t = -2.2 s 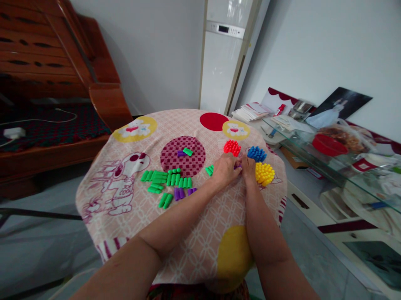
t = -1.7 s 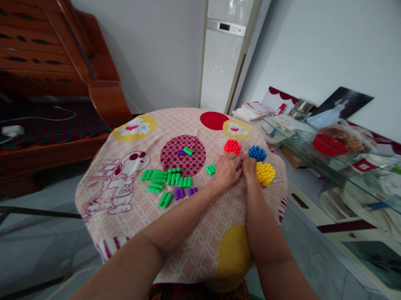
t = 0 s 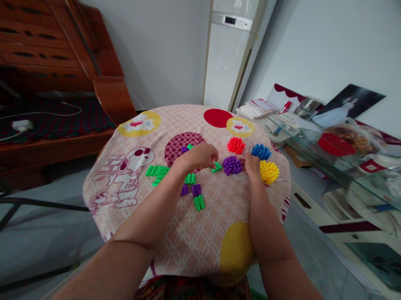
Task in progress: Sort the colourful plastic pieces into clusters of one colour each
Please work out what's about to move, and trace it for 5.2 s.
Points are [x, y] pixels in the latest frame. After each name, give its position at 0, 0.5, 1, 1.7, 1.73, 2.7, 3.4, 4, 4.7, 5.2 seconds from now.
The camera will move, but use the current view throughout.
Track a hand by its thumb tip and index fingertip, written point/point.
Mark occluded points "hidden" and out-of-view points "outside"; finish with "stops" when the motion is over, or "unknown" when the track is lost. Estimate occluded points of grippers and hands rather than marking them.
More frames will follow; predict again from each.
purple plastic piece: [196, 190] [199, 187] [234, 166] [233, 166] [233, 166] hidden hidden hidden hidden hidden
purple plastic piece: [184, 190] [184, 190] [184, 190] [184, 190] [184, 190] [185, 186] [214, 169] [224, 165] [224, 164] hidden
left hand: [213, 166]/[216, 163] [193, 187]/[201, 191] [232, 172]/[233, 171] [233, 173]/[234, 169] [233, 172]/[233, 168] [183, 186]/[188, 185] [216, 166]/[218, 167] [222, 165]/[222, 166] [224, 160]/[224, 165] [188, 150]/[190, 144]

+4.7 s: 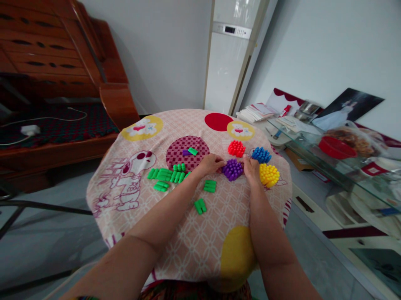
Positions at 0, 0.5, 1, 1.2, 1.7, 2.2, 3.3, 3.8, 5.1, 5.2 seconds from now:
small purple plastic piece: [186, 152] [186, 148] [186, 143] [212, 149] [226, 158] hidden hidden hidden hidden hidden
green plastic piece: [165, 175] [165, 175] [165, 175] [165, 175] [165, 175] [165, 175] [165, 175] [165, 177] [225, 196] [228, 196]
left hand: [225, 163]/[224, 168] [189, 153]/[191, 148] [188, 149]/[188, 144] [209, 154]/[215, 148] [220, 163]/[231, 159] [180, 134]/[183, 125] [170, 157]/[177, 155] [159, 166]/[168, 161] [222, 190]/[229, 186] [219, 190]/[226, 183]
right hand: [245, 153]/[238, 163] [244, 154]/[238, 163] [244, 154]/[239, 163] [244, 154]/[239, 163] [245, 154]/[239, 163] [245, 154]/[239, 164] [219, 193]/[218, 198] [222, 194]/[221, 198] [225, 194]/[223, 191] [232, 191]/[230, 188]

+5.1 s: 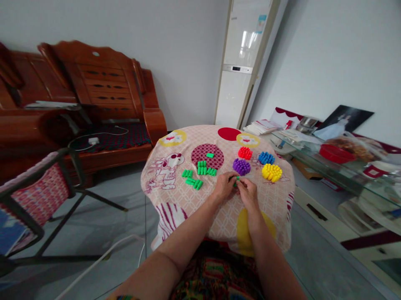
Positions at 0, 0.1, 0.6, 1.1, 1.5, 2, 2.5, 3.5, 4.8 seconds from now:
green plastic piece: [225, 178] [225, 178] [225, 178] [228, 178] [238, 180] [248, 182] [249, 183] hidden hidden
green plastic piece: [237, 179] [240, 180] [251, 181] [253, 182] [253, 182] [253, 182] hidden hidden hidden
left hand: [235, 179]/[240, 177] [232, 179]/[238, 175] [209, 170]/[212, 165] [226, 180]/[228, 177] [236, 180]/[240, 176] [247, 189]/[250, 181] [247, 188]/[248, 176] [215, 172]/[216, 166] [215, 165]/[216, 157]
right hand: [237, 182]/[235, 182] [243, 180]/[241, 180] [250, 184]/[251, 186] [252, 185]/[253, 186] [252, 187]/[253, 188] [256, 191]/[253, 189] stops

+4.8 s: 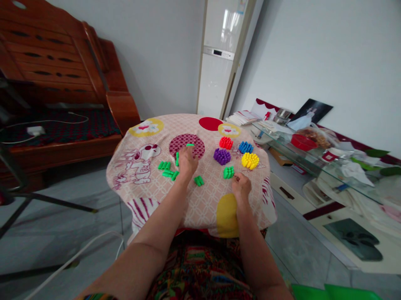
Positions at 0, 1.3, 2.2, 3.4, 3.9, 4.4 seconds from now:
green plastic piece: [174, 176] [174, 176] [174, 176] [174, 176] [176, 176] [187, 181]
green plastic piece: [168, 173] [168, 173] [168, 173] [168, 173] [169, 173] [185, 175]
green plastic piece: [164, 166] [164, 166] [164, 166] [164, 166] [175, 165] [186, 165]
green plastic piece: [177, 156] [177, 156] [193, 156] hidden hidden hidden
left hand: [195, 156]/[196, 148] [225, 179]/[224, 171] [194, 160]/[196, 161] [211, 156]/[213, 156] [178, 156]/[177, 152] [186, 168]/[187, 164]

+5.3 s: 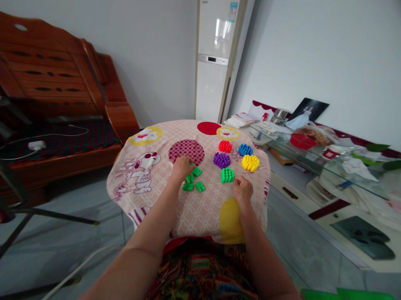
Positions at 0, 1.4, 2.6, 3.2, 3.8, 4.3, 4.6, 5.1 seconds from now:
green plastic piece: [200, 187] [200, 187] [200, 187] [200, 187] [204, 185] [207, 184] [209, 185] [221, 180]
green plastic piece: [190, 178] [190, 178] [206, 174] [229, 182] hidden hidden hidden hidden
green plastic piece: [197, 172] [219, 175] hidden hidden hidden hidden hidden hidden
left hand: [194, 165]/[193, 164] [218, 182]/[221, 175] [205, 176]/[207, 173] [226, 185]/[226, 185] [218, 182]/[219, 181] [204, 189]/[206, 183] [206, 190]/[210, 186] [217, 184]/[219, 182]

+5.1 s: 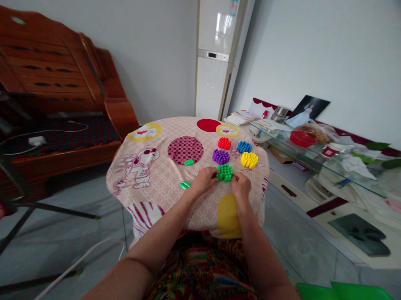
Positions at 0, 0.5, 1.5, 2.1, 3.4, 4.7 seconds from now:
green plastic piece: [189, 163] [189, 163] [215, 169] hidden hidden hidden
yellow plastic piece cluster: [249, 160] [249, 160] [249, 160] [249, 160] [249, 160] [219, 157]
purple plastic piece cluster: [221, 157] [221, 157] [221, 157] [221, 157] [221, 157] [208, 151]
left hand: [215, 180]/[217, 178] [209, 172]/[212, 169] [212, 173]/[217, 169] [185, 179]/[186, 175] [209, 160]/[213, 159] [199, 160]/[202, 154]
right hand: [235, 178]/[232, 177] [235, 177]/[232, 176] [235, 177]/[232, 177] [234, 177]/[232, 176] [235, 177]/[231, 177] [219, 148]/[219, 147]

